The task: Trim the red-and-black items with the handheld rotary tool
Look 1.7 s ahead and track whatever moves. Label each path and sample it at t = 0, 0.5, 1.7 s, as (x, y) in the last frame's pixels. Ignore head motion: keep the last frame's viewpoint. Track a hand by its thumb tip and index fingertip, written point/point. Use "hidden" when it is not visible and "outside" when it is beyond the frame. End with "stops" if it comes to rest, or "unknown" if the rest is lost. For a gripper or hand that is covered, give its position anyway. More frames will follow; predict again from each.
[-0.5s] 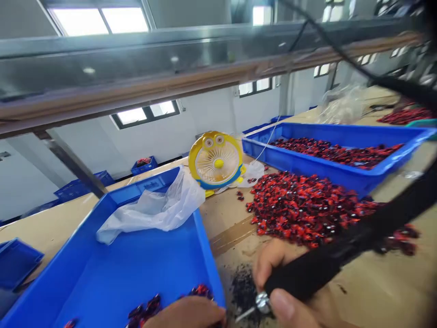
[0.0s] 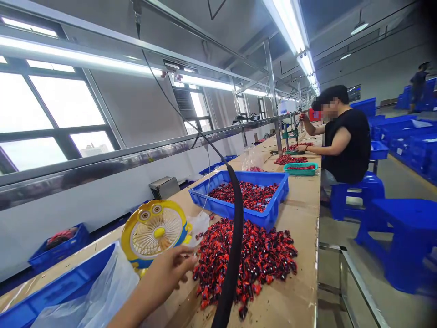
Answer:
left hand: (196, 259)/(195, 261) outside outside

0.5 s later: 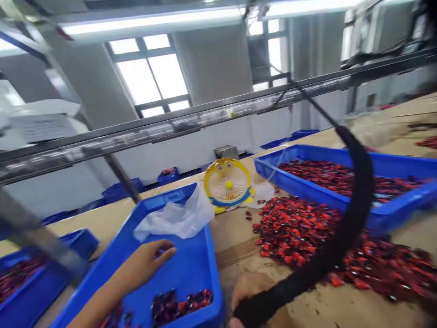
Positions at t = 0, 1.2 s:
left hand: (176, 248)/(176, 248) (160, 308)/(161, 302)

